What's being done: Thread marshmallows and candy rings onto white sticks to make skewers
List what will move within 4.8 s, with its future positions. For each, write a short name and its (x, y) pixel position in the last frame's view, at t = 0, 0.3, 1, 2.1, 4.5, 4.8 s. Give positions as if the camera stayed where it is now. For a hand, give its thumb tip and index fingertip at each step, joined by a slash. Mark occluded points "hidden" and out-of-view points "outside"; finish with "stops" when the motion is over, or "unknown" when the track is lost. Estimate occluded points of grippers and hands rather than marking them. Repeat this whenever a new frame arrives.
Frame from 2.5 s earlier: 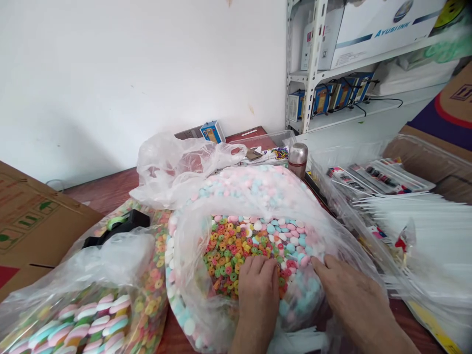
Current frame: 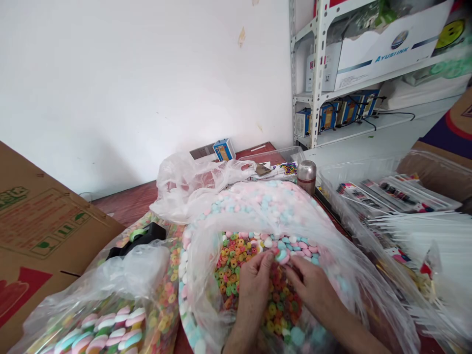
white stick skewer with marshmallows and candy rings: (282, 256) (274, 235) (298, 256) (291, 277) (280, 290) (269, 268)
pink and white marshmallow: hidden hidden (279, 258) (266, 258) hidden (262, 264)
left hand: (275, 253)/(283, 255) (268, 243)/(271, 237) (275, 256)/(278, 250) (269, 261)/(269, 254) (268, 270)/(284, 284) (238, 267)/(240, 256)
right hand: (288, 263)/(285, 271) (276, 243)/(273, 243) (287, 266)/(285, 257) (301, 291)/(301, 301) unknown

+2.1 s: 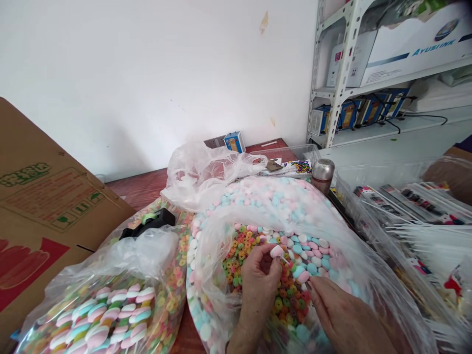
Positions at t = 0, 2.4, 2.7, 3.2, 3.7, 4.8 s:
white stick skewer with marshmallows and candy rings: (300, 274) (291, 285) (277, 263) (256, 251) (262, 254) (297, 256)
pink and white marshmallow: (277, 253) hidden (270, 259) (249, 247) (253, 249) (291, 249)
left hand: (280, 256)/(279, 249) (278, 265)/(295, 281) (248, 258)/(249, 248) (234, 250)/(237, 241) (235, 249)/(236, 240) (283, 247)/(292, 246)

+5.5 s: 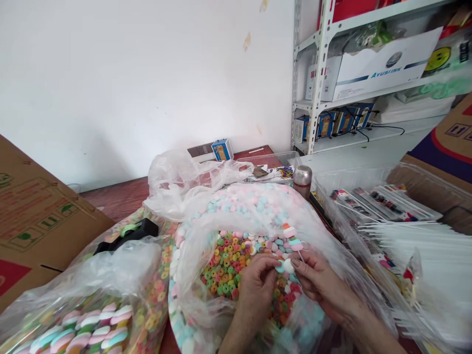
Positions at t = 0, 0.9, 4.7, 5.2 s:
white stick skewer with marshmallows and candy rings: (294, 243) (287, 254) outside (121, 332)
pink and white marshmallow: (289, 232) (282, 243) hidden hidden
white and blue marshmallow: (288, 265) (269, 265) hidden hidden
left hand: (276, 269)/(283, 268) (272, 266)/(262, 251) outside (164, 348)/(166, 332)
right hand: (291, 256)/(288, 264) (287, 273)/(280, 269) unknown

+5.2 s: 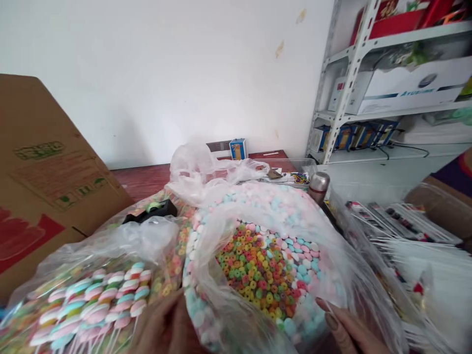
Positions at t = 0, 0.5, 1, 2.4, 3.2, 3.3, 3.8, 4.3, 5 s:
white stick skewer with marshmallows and candy rings: hidden (319, 300) (322, 277) (312, 274) (298, 293) (300, 295) (297, 292) (269, 271) (267, 276)
left hand: (187, 305)/(189, 292) (300, 286)/(302, 279) (301, 266)/(305, 266) (303, 281)/(295, 276) (294, 280)/(290, 270) (294, 283)/(291, 272) (292, 292)/(299, 281) (246, 274)/(250, 267) (245, 268)/(250, 271)

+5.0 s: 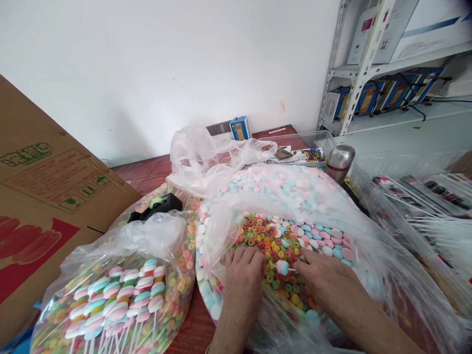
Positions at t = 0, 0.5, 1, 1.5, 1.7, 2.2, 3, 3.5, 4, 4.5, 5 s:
white stick skewer with marshmallows and candy rings: (283, 267) (277, 262) (285, 265) (276, 262) (272, 262) (269, 259) (317, 245) (334, 220) (332, 249) (339, 255) (335, 252)
left hand: (258, 261)/(264, 263) (256, 260)/(259, 260) (254, 258)/(258, 252) (252, 257)/(256, 251) (251, 257)/(256, 250) (260, 253)/(260, 249) (309, 259)/(300, 234) (324, 233)/(332, 237) (337, 241)/(328, 241) (324, 252)/(323, 251) (335, 260)/(324, 246)
right hand: (314, 275)/(302, 279) (296, 266)/(291, 272) (316, 275)/(307, 281) (303, 269)/(296, 277) (291, 268)/(292, 277) (293, 280)/(280, 277) (324, 254)/(321, 263) (343, 232)/(340, 235) (340, 259)/(335, 248) (332, 262)/(330, 250) (325, 262)/(322, 245)

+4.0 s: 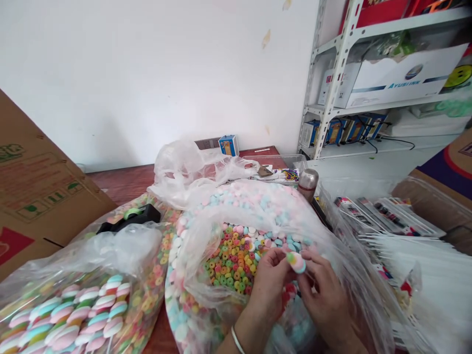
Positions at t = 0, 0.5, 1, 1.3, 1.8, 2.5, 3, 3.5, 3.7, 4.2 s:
white stick skewer with marshmallows and candy rings: (296, 263) (300, 268) (298, 265) (292, 276) (282, 288) (282, 288) (278, 278) (270, 269) (265, 276) (270, 293)
white and pink marshmallow: hidden (287, 265) (286, 266) (267, 255) (267, 255) (269, 258) (269, 260) (266, 258) (261, 262) hidden
left hand: (298, 255)/(292, 255) (286, 265)/(286, 264) (294, 271)/(288, 259) (267, 255)/(265, 249) (266, 257)/(264, 251) (270, 261)/(268, 256) (270, 265)/(269, 260) (251, 262)/(252, 249) (251, 249)/(262, 251) (256, 263)/(268, 274)
right hand: (303, 273)/(299, 262) (294, 275)/(294, 264) (288, 275)/(289, 259) (292, 296)/(284, 289) (288, 304)/(279, 320) (283, 298)/(274, 316) (277, 290)/(276, 307) (272, 283)/(270, 301) (271, 295)/(265, 303) (279, 303)/(273, 279)

